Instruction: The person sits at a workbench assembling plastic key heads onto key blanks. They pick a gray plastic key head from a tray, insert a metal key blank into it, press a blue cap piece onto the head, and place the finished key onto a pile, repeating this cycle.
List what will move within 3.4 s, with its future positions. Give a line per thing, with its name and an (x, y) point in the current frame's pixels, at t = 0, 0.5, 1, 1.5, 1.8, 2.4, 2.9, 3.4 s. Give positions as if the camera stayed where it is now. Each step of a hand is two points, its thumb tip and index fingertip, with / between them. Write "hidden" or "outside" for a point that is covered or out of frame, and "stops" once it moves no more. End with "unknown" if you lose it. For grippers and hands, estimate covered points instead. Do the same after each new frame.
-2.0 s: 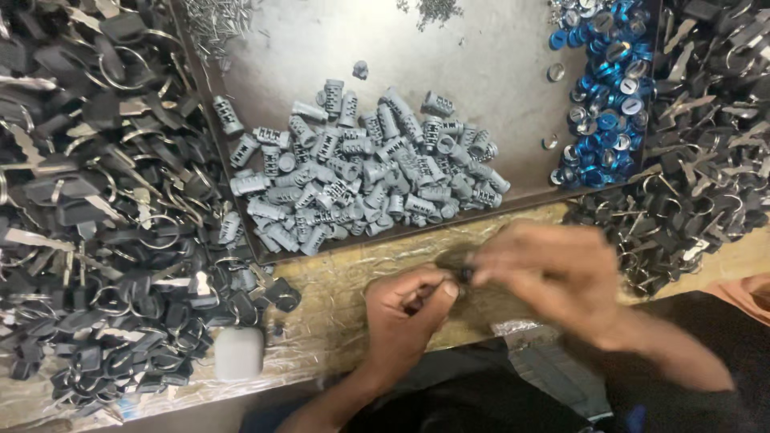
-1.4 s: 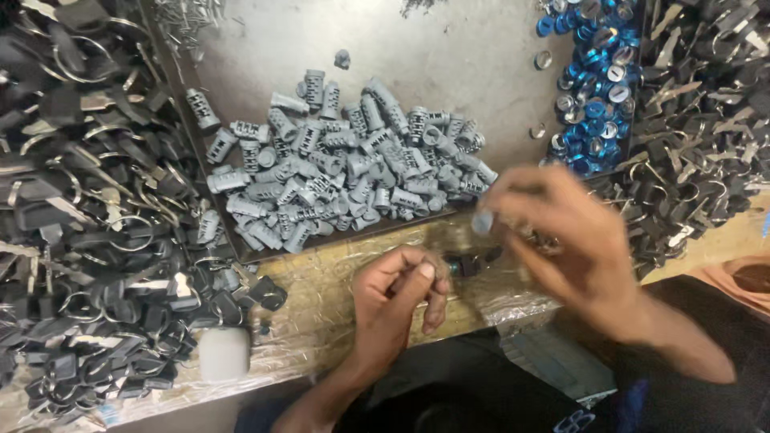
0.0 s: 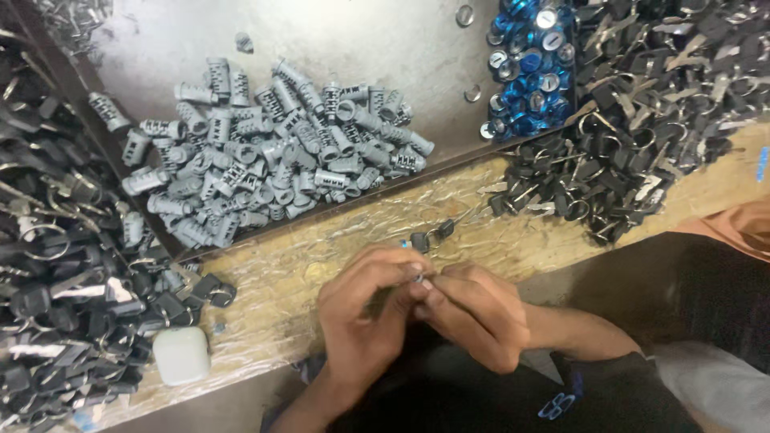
pair of black-headed keys on a ring: (433, 236) (433, 236) (433, 236) (433, 236) (433, 236) (458, 238) (424, 283) (427, 278)
gray lock cylinder with blue cap: (403, 245) (403, 245) (403, 245) (403, 245) (403, 245) (422, 242) (438, 252) (426, 266)
gray slotted lock cylinder: (420, 279) (397, 261) (399, 258) (416, 305) (406, 300) (386, 290) (383, 291) (406, 295)
round blue cap: hidden hidden (452, 56) (419, 296) (409, 292) (389, 285) (391, 290) (410, 293)
left hand: (423, 277)/(413, 271) (401, 261)/(394, 256) (407, 259)/(391, 251) (421, 293)/(411, 286) (430, 317)/(434, 311) (384, 289)/(399, 282) (393, 294)/(394, 283) (412, 297)/(411, 283)
right hand: (415, 299)/(424, 285) (467, 21)/(472, 2) (459, 60)/(468, 26) (426, 304)/(430, 286) (425, 336)/(440, 312) (463, 241)/(460, 216) (423, 298)/(439, 293) (426, 282)/(444, 292)

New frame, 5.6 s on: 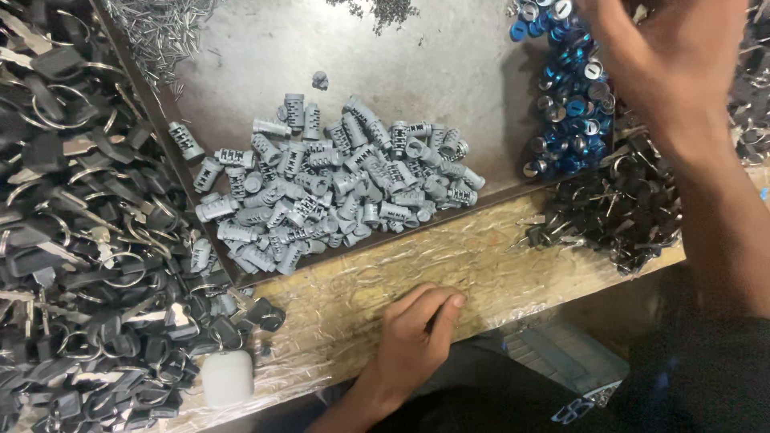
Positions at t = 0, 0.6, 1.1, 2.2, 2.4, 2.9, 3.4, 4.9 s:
left hand: (458, 299)/(459, 297) (429, 279)/(429, 273) (441, 279)/(442, 274) (425, 264)/(426, 268) (421, 273)/(422, 275) (433, 276)/(438, 278) (429, 283)/(436, 285) (432, 280)/(426, 281)
right hand: (608, 21)/(601, 31) (542, 60)/(539, 46) (474, 81)/(478, 72) (455, 130)/(447, 118) (447, 44)/(441, 34) (495, 196)/(486, 199) (482, 277)/(477, 272) outside

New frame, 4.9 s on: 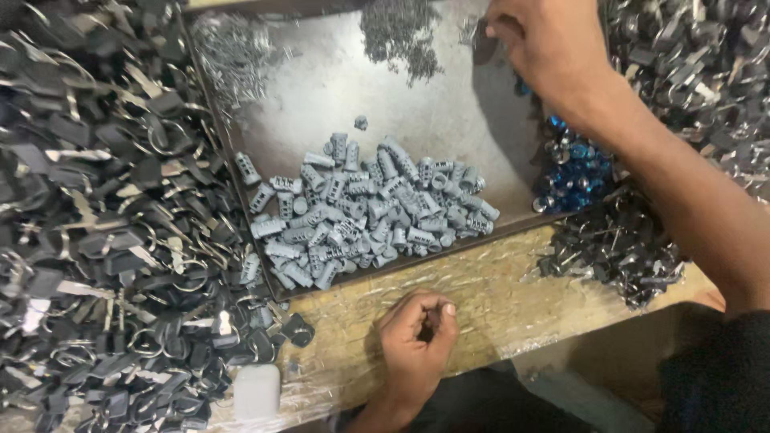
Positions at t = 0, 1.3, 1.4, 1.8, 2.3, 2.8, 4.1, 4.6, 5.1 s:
gray slotted lock cylinder: hidden hidden hidden hidden (393, 138) (476, 314) (478, 324) (477, 314) (433, 316)
left hand: (451, 308)/(445, 309) (453, 301)/(459, 298) (451, 303)/(458, 299) (455, 307)/(458, 297) (453, 306)/(450, 309) (453, 315)/(460, 323) (471, 324)/(464, 328) (473, 308)/(468, 306) (428, 313)/(429, 305)
right hand: (484, 23)/(483, 14) (479, 315)/(495, 312) (479, 318)/(491, 315) (483, 318)/(474, 299) (403, 146)/(400, 114) (488, 314)/(484, 289) (477, 323)/(489, 311) (476, 320)/(488, 303) (508, 213)/(524, 200)

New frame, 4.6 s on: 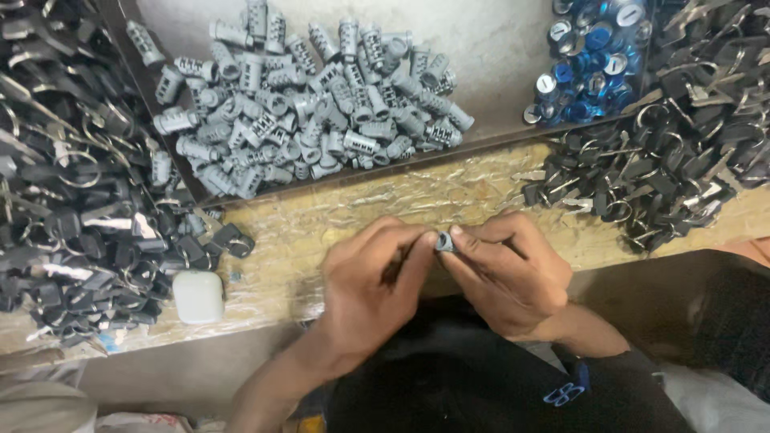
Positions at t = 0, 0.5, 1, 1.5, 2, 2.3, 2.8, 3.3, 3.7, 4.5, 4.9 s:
gray slotted lock cylinder: (444, 242) (400, 238) (406, 249) (412, 262) (419, 257) (423, 253) (431, 248) (409, 261) (404, 259) (428, 216) (422, 212)
round blue cap: hidden hidden outside (425, 255) (440, 256) (447, 257) (442, 247) (417, 258) (412, 259) (428, 226) (436, 210)
pair of black-headed keys on a ring: hidden hidden hidden hidden hidden hidden (559, 252) (463, 256) (446, 271) (454, 222) (437, 217)
left hand: (435, 234)/(430, 231) (398, 237)/(399, 229) (409, 252)/(411, 247) (404, 259)/(404, 256) (461, 302)/(467, 291) (423, 263)/(440, 248) (435, 249)/(438, 247) (418, 258)/(427, 242) (415, 257)/(417, 245) (441, 245)/(454, 208) (424, 221)/(421, 208)
right hand: (449, 249)/(461, 230) (494, 121)/(516, 102) (533, 0)/(555, 8) (444, 269)/(434, 245) (438, 299)/(460, 281) (550, 232)/(596, 197) (559, 241)/(543, 241) (475, 253)/(484, 229) (461, 264)/(473, 259) (548, 91)/(542, 63) outside

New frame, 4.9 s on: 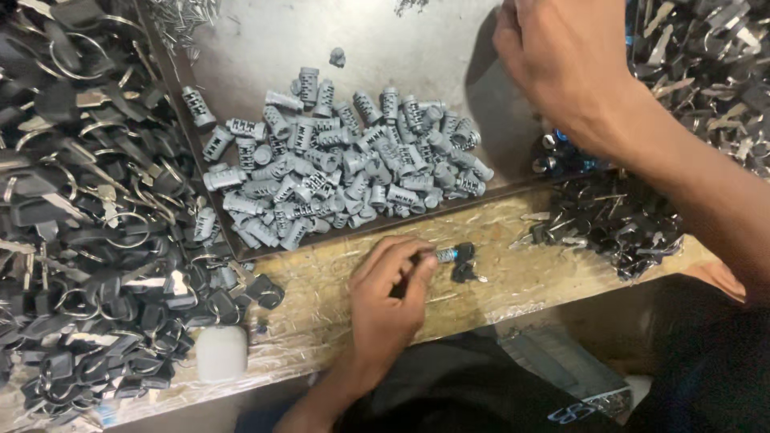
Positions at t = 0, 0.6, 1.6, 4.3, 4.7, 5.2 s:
left hand: (434, 262)/(431, 249) (435, 273)/(437, 265) (433, 286)/(443, 290) (421, 258)/(420, 258) (426, 285)/(439, 278) (440, 293)/(447, 290)
right hand: (492, 36)/(503, 33) (476, 136)/(463, 127) (478, 296)/(470, 286) unknown

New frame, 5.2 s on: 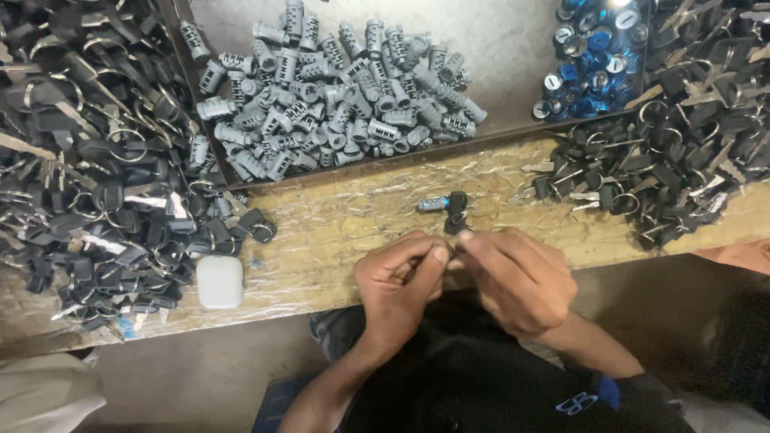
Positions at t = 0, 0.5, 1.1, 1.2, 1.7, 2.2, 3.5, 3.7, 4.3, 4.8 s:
gray slotted lock cylinder: hidden hidden outside outside (447, 242) (449, 254) (427, 242) (436, 246) (428, 237) (416, 226)
round blue cap: hidden hidden hidden hidden hidden hidden outside (533, 17) (520, 13) (501, 41)
left hand: (441, 250)/(450, 248) (443, 237)/(449, 234) (447, 234)/(447, 235) (448, 231)/(449, 237) (408, 236)/(424, 245) (429, 251)/(434, 258) (429, 242)/(420, 241) (438, 245)/(431, 239) (435, 237)/(424, 232) (416, 227)/(410, 221)
right hand: (472, 261)/(465, 244) (464, 245)/(456, 225) outside outside (454, 239)/(458, 223) (482, 258)/(450, 235) outside (563, 21)/outside (519, 29)/(534, 24) (508, 65)/(515, 56)

